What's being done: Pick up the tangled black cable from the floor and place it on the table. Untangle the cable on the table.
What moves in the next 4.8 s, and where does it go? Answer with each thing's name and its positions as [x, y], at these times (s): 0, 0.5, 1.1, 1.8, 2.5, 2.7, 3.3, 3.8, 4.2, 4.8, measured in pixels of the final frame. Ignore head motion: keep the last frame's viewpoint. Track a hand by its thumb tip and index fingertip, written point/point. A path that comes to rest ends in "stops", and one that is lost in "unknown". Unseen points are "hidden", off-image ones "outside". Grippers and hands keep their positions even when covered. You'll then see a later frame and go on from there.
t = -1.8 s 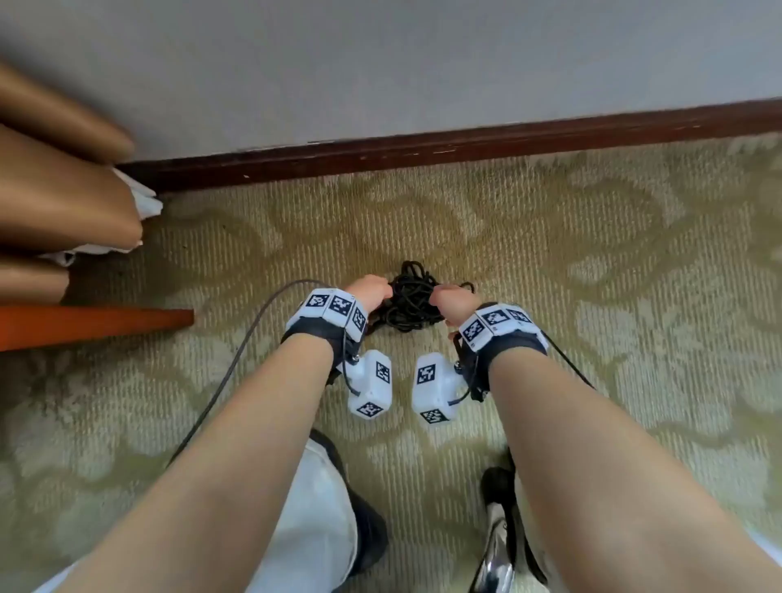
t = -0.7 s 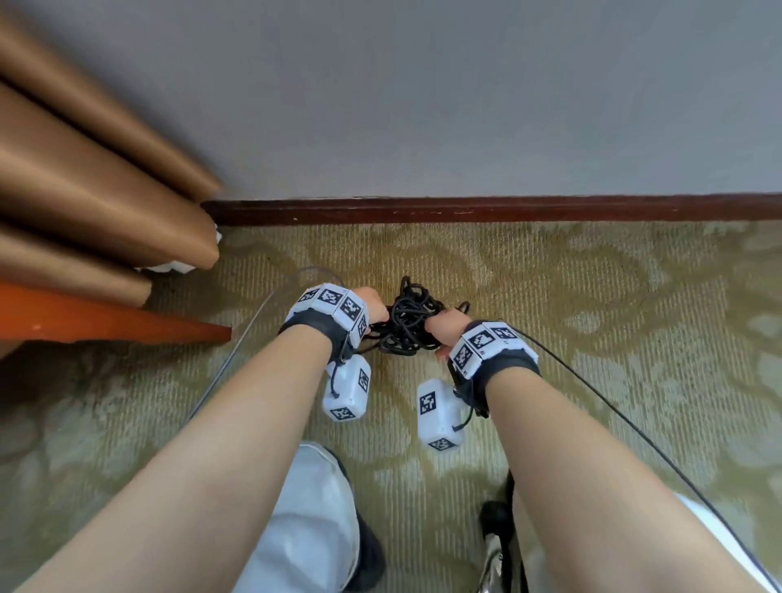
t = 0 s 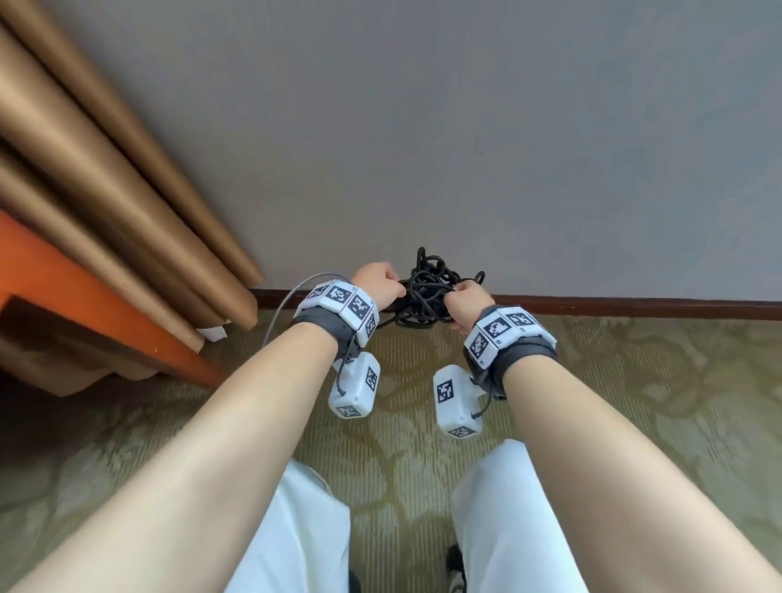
tangled black cable: [424, 291] [450, 211] [431, 99] hidden hidden hidden hidden hidden hidden hidden
left hand: [402, 288]/[398, 286] [417, 183]/[418, 179] outside unknown
right hand: [448, 299]/[445, 297] [495, 220]/[478, 226] [567, 132]/[500, 157] unknown

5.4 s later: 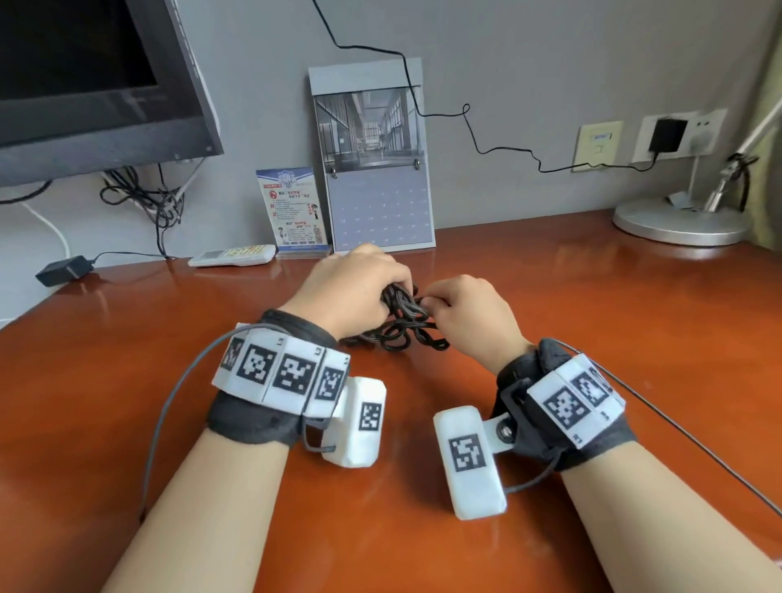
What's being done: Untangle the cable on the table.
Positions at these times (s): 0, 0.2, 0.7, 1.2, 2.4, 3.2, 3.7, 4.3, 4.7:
tangled black cable: [397, 317] [393, 311] [382, 307] [360, 297] [369, 315] [376, 323] [382, 330] [385, 335] [385, 328]
left hand: [378, 294]/[420, 286] [377, 299]/[401, 288] [374, 313]/[393, 269] [368, 294]/[345, 282] [367, 272]/[375, 233] [416, 290]/[412, 288] [424, 287]/[411, 287] [435, 290]/[409, 299] [440, 283]/[415, 298]
right hand: [428, 296]/[412, 311] [428, 285]/[410, 296] [470, 270]/[457, 271] [465, 283]/[465, 278] [432, 281]/[431, 289] [433, 290]/[437, 286] [435, 282]/[441, 279] [446, 284]/[450, 283] [453, 275]/[458, 278]

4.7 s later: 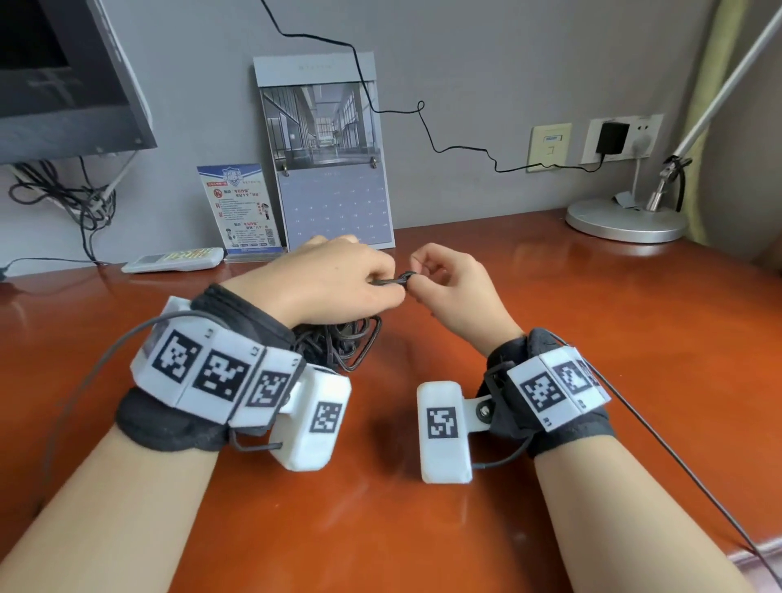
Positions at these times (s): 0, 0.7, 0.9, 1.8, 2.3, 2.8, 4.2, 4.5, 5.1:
tangled black cable: [337, 336] [336, 328] [341, 327] [335, 321] [340, 341] [337, 331] [356, 323] [355, 323] [335, 319]
left hand: [394, 286]/[368, 303] [379, 255]/[365, 275] [360, 265]/[353, 287] [363, 246]/[365, 276] [280, 206]/[294, 226] [359, 255]/[353, 269] [366, 262]/[346, 282] [348, 257]/[330, 277] [303, 257]/[298, 288]
right hand: [408, 277]/[413, 280] [399, 276]/[388, 277] [403, 268]/[394, 252] [399, 268]/[394, 275] [409, 267]/[412, 264] [362, 300]/[370, 308] [418, 263]/[401, 279] [414, 272]/[384, 286] [494, 249]/[493, 252]

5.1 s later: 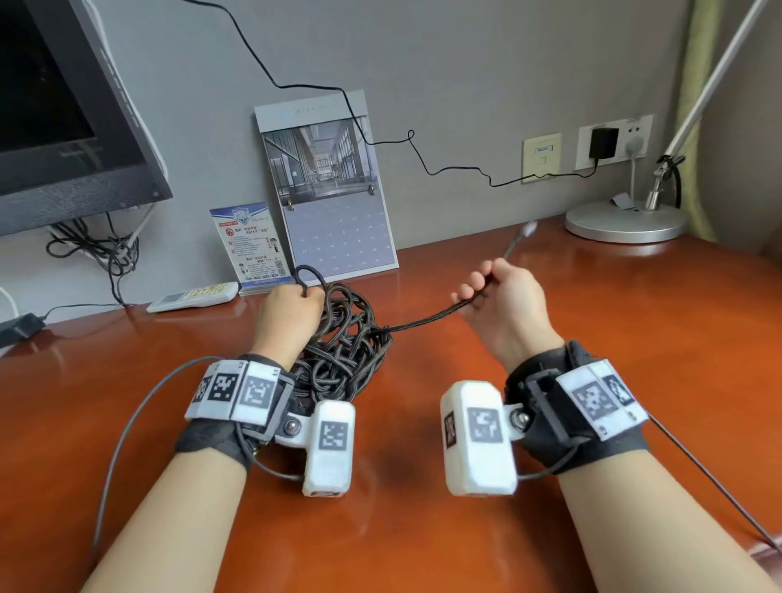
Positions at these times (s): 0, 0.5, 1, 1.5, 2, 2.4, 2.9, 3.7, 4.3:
tangled black cable: [342, 342] [337, 347] [383, 325] [389, 350] [348, 302] [390, 299] [412, 296] [424, 270] [389, 295]
left hand: [310, 286]/[307, 316] [310, 300]/[312, 305] [339, 298]/[358, 268] [356, 333]/[372, 347] [314, 325]/[327, 319] [366, 313]/[382, 322] [346, 289]/[360, 305] [386, 304]/[387, 268] [331, 299]/[338, 299]
right hand: [488, 265]/[486, 269] [403, 288]/[411, 297] [431, 307]/[430, 301] [421, 345]/[414, 342] [399, 296]/[407, 291] [390, 338]/[389, 298] [434, 328]/[430, 311] [428, 305]/[434, 297] [404, 328]/[409, 318]

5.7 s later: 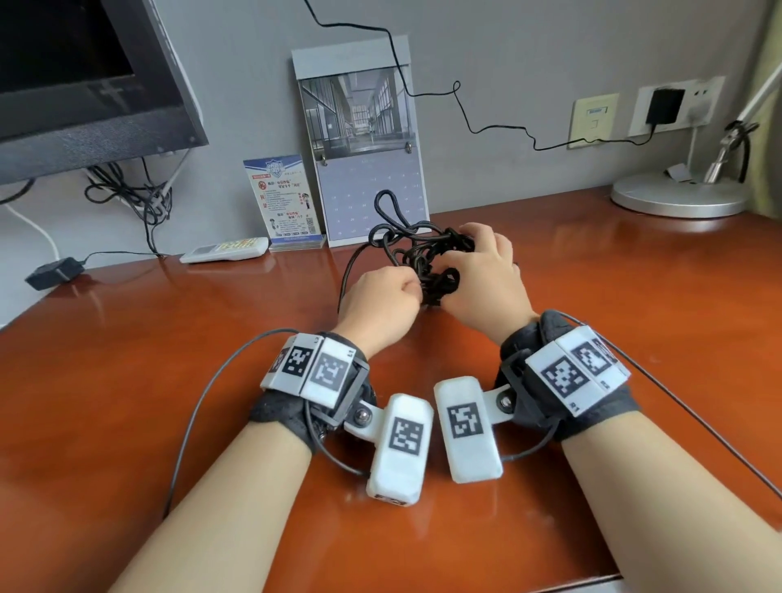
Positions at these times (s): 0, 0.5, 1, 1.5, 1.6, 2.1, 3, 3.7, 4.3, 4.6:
tangled black cable: [425, 259] [497, 242] [465, 253] [405, 279] [403, 280] [404, 281] [394, 291] [398, 285] [401, 278] [397, 276]
left hand: [409, 282]/[418, 299] [355, 230]/[355, 227] [374, 277]/[396, 297] [344, 234]/[348, 226] [348, 232]/[341, 225] [384, 244]/[373, 233] [402, 263]/[387, 270] [400, 265]/[390, 269] [406, 266]/[391, 271] [397, 264]/[385, 272]
right hand: [441, 284]/[431, 266] [521, 276]/[502, 267] [505, 275]/[483, 266] [436, 303]/[428, 294] [423, 284]/[418, 283] [404, 280]/[422, 298] [437, 278]/[429, 290] [426, 259]/[412, 257] [426, 271]/[410, 257] [488, 232]/[485, 240]

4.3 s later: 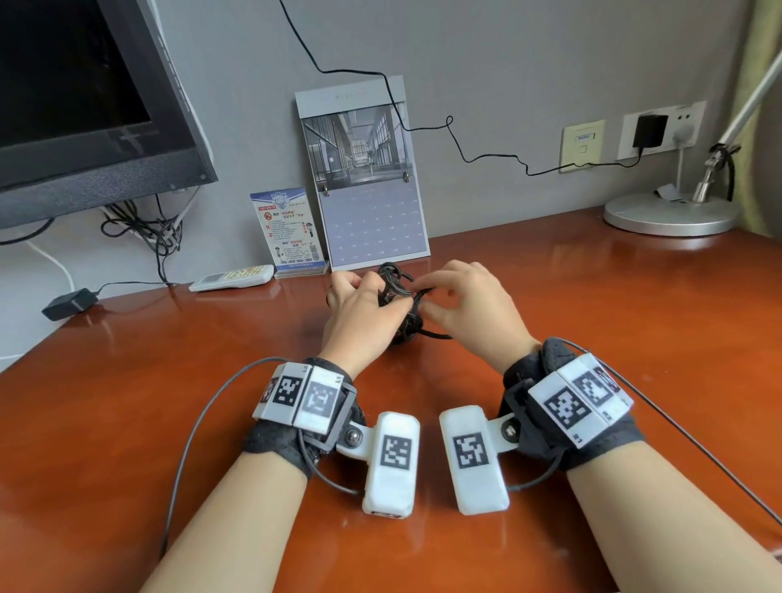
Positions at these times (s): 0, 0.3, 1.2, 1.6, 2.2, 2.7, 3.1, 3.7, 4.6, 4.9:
tangled black cable: [401, 303] [397, 301] [398, 297] [404, 299] [407, 297] [412, 302] [405, 299] [399, 307] [378, 326] [374, 338]
left hand: [405, 292]/[391, 297] [396, 290]/[385, 297] [414, 297]/[393, 297] [412, 292]/[396, 297] [416, 298]/[399, 304] [412, 295]/[398, 306] [407, 291]/[397, 284] [384, 277]/[389, 272] [384, 246]/[388, 266] [396, 270]/[388, 302]
right hand: [424, 297]/[408, 283] [481, 258]/[479, 266] [432, 297]/[437, 287] [484, 259]/[487, 264] [445, 299]/[432, 300] [525, 245]/[508, 241] [479, 290]/[474, 275] [446, 291]/[439, 295] [462, 299]/[444, 310] [460, 305]/[445, 315]

